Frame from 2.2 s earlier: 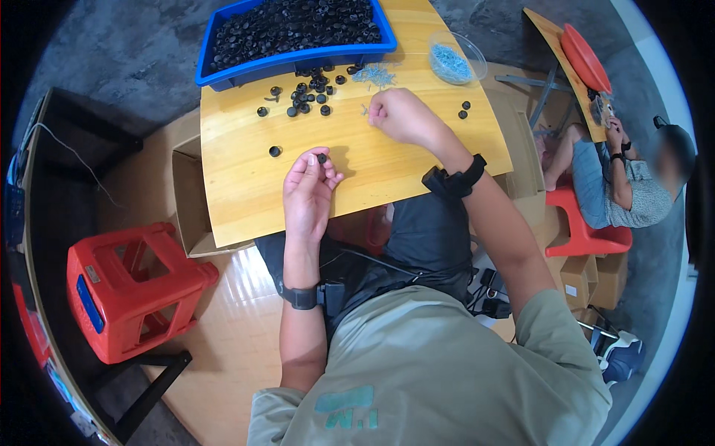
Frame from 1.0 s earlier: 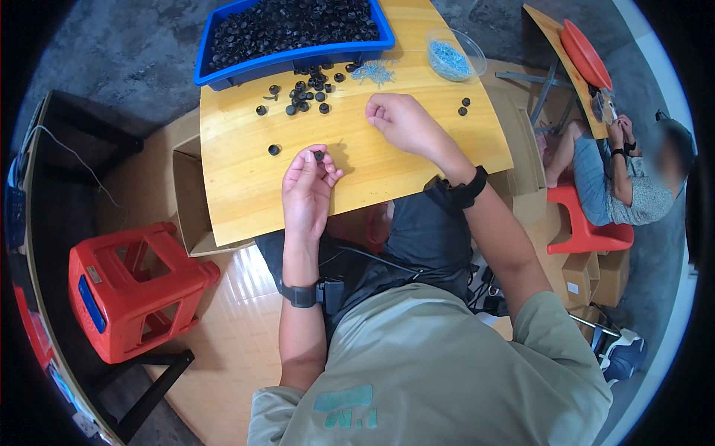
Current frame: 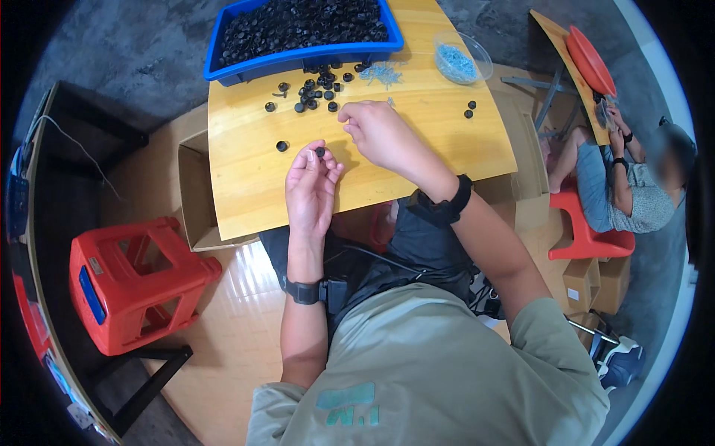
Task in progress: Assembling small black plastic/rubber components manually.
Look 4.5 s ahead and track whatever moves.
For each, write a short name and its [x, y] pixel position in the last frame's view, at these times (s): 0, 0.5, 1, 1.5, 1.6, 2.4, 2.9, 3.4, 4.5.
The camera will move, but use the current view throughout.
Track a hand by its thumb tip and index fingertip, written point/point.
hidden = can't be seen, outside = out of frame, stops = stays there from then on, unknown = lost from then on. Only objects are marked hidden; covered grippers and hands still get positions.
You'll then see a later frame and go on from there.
small black plastic insert: [320, 152] [289, 159] [274, 165] [279, 163] [281, 163] [317, 156] [321, 159] [320, 154] [312, 149]
left hand: [311, 154]/[324, 143] [283, 162]/[287, 151] [267, 168]/[271, 158] [271, 165]/[277, 156] [273, 164]/[279, 155] [305, 161]/[310, 147] [312, 160]/[318, 149] [315, 158]/[319, 147] [311, 157]/[315, 142]
right hand: [350, 125]/[347, 121] [341, 176]/[340, 163] [330, 174]/[331, 164] [343, 177]/[344, 165] [347, 173]/[349, 163] [333, 144]/[327, 137] [329, 155]/[321, 151] [333, 157]/[324, 149] [340, 111]/[342, 103]

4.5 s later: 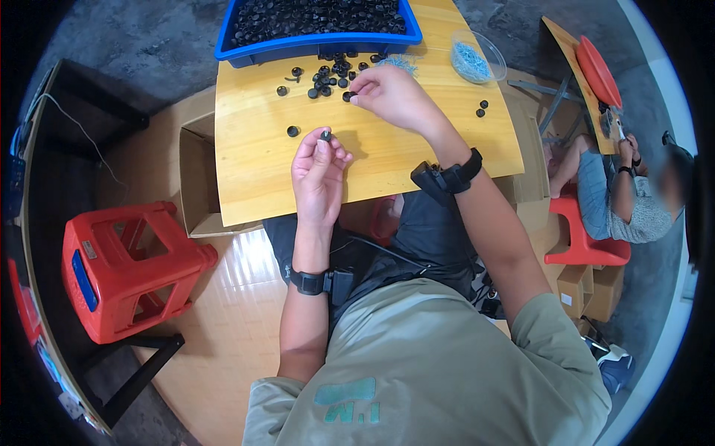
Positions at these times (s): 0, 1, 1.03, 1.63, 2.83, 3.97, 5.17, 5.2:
small black plastic insert: [325, 136] [329, 139] [326, 139] [324, 139] [337, 145] [345, 147] stops
round black plastic cap: [347, 96] [347, 96] [347, 96] [345, 101] [348, 140] [351, 144] stops
left hand: [324, 144]/[328, 130] [324, 147]/[329, 131] [322, 147]/[328, 131] [320, 147]/[326, 131] [332, 153]/[333, 136] [337, 153]/[341, 141] [334, 146]/[347, 143] [334, 146]/[347, 143]
right hand: [355, 100]/[357, 93] [355, 138]/[350, 127] [357, 135]/[355, 124] [352, 107]/[354, 95] [357, 151]/[350, 124] [359, 153]/[355, 135] [354, 158]/[353, 142] [354, 158]/[353, 142]

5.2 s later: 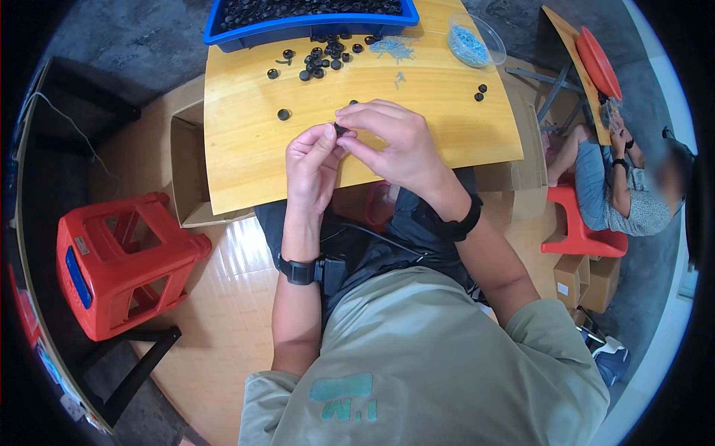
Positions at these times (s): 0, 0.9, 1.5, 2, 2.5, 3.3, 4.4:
small black plastic insert: [338, 130] [357, 136] [392, 172] [399, 171] [372, 142] hidden hidden
round black plastic cap: [342, 129] [361, 136] [390, 172] [396, 171] [370, 142] [374, 121] [374, 121]
round black plastic cap: [284, 114] [284, 114] [284, 114] [284, 114] [284, 114] [302, 125] hidden
small black plastic insert: [353, 104] [353, 104] [353, 104] [353, 104] [353, 104] [353, 104] [359, 124]
left hand: [326, 129]/[339, 125] [348, 143]/[346, 135] [379, 178]/[367, 162] [394, 184]/[370, 143] [369, 150]/[364, 134] [302, 131]/[293, 121] [361, 135]/[359, 111]
right hand: [347, 140]/[346, 124] [359, 150]/[359, 128] [391, 184]/[391, 157] [392, 189]/[393, 163] [377, 155]/[372, 134] [409, 90]/[412, 85] [405, 104]/[396, 93]

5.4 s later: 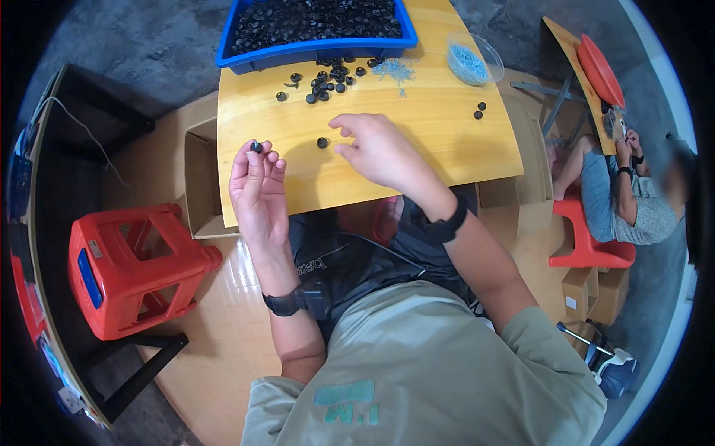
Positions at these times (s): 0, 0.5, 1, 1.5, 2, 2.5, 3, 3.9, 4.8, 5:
round black plastic cap: [322, 143] [323, 136] [355, 132] [366, 152] [362, 160] [364, 163] [367, 170] [376, 157] [339, 158] [334, 158]
small black plastic insert: [256, 147] [302, 146] [329, 148] [348, 160] [350, 163] [355, 167] hidden hidden hidden hidden
tiny light blue spring: [256, 143] [307, 146] [337, 146] [355, 158] hidden hidden hidden hidden hidden hidden
left hand: [250, 156]/[254, 143] [297, 154]/[296, 138] [322, 160]/[321, 136] [351, 173]/[337, 148] [352, 178]/[339, 153] [356, 181]/[343, 160] [362, 184]/[350, 162] [343, 163]/[344, 155] [372, 156]/[368, 141] [338, 165]/[333, 159]
right hand: [341, 146]/[336, 126] [331, 144]/[326, 127] [364, 141]/[352, 116] [373, 169]/[368, 127] [375, 174]/[369, 137] [375, 175]/[371, 158] [367, 182]/[362, 157] [373, 165]/[372, 145] [373, 145]/[371, 143] [358, 156]/[353, 156]

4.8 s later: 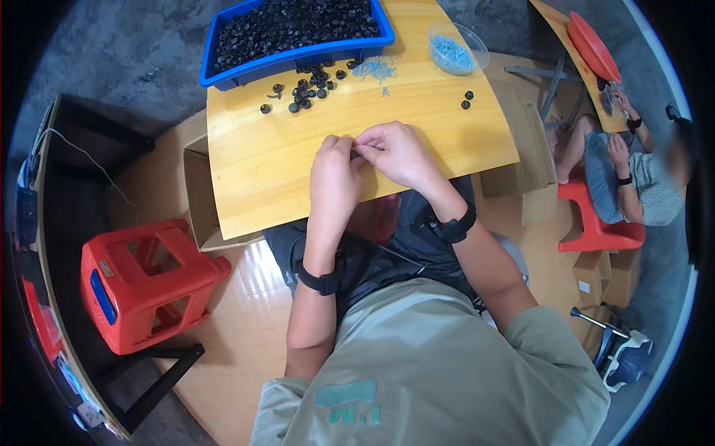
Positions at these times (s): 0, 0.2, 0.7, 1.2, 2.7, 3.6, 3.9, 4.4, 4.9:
round black plastic cap: [266, 108] [266, 108] [266, 108] [266, 108] hidden [337, 158] [334, 160] [332, 163] hidden
left hand: [359, 159]/[354, 145] [327, 171]/[321, 166] [209, 183]/[198, 179] [259, 109]/[253, 96] [343, 142]/[350, 133] [352, 142]/[358, 141] [351, 139]/[356, 139] [348, 141]/[351, 143] [340, 139]/[334, 143]
right hand: [360, 148]/[358, 146] [344, 160]/[341, 161] [398, 96]/[400, 96] [385, 93]/[390, 93] [377, 114]/[367, 111] [363, 143]/[364, 129] [360, 148]/[357, 153] [363, 138]/[361, 136] [370, 134]/[369, 131]

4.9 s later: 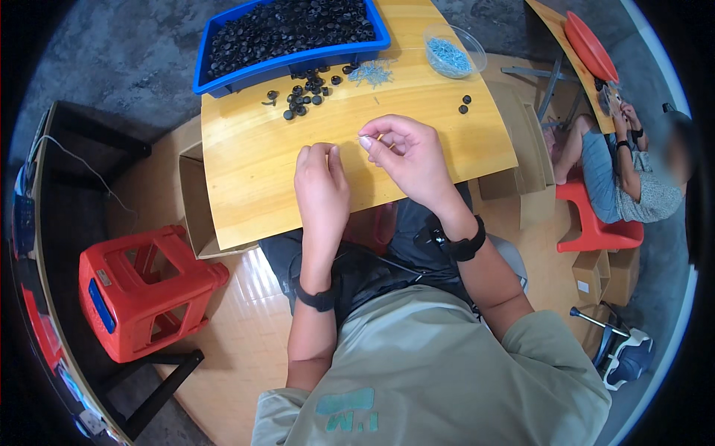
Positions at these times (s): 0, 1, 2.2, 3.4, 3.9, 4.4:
round black plastic cap: hidden hidden [324, 199] [341, 184] [342, 182] [380, 181]
small black plastic insert: hidden hidden [345, 185] [329, 163] [330, 168] [342, 183]
tiny light blue spring: hidden hidden [358, 185] [330, 161] [332, 167] [352, 183]
left hand: [335, 147]/[330, 150] [293, 113]/[295, 108] [339, 195]/[348, 172] [318, 169]/[336, 157] [316, 171]/[340, 157] [337, 197]/[336, 167]
right hand: [367, 141]/[365, 138] [373, 150]/[370, 153] [375, 190]/[375, 185] [358, 201]/[357, 182] [355, 194]/[349, 173] [393, 193]/[372, 167]

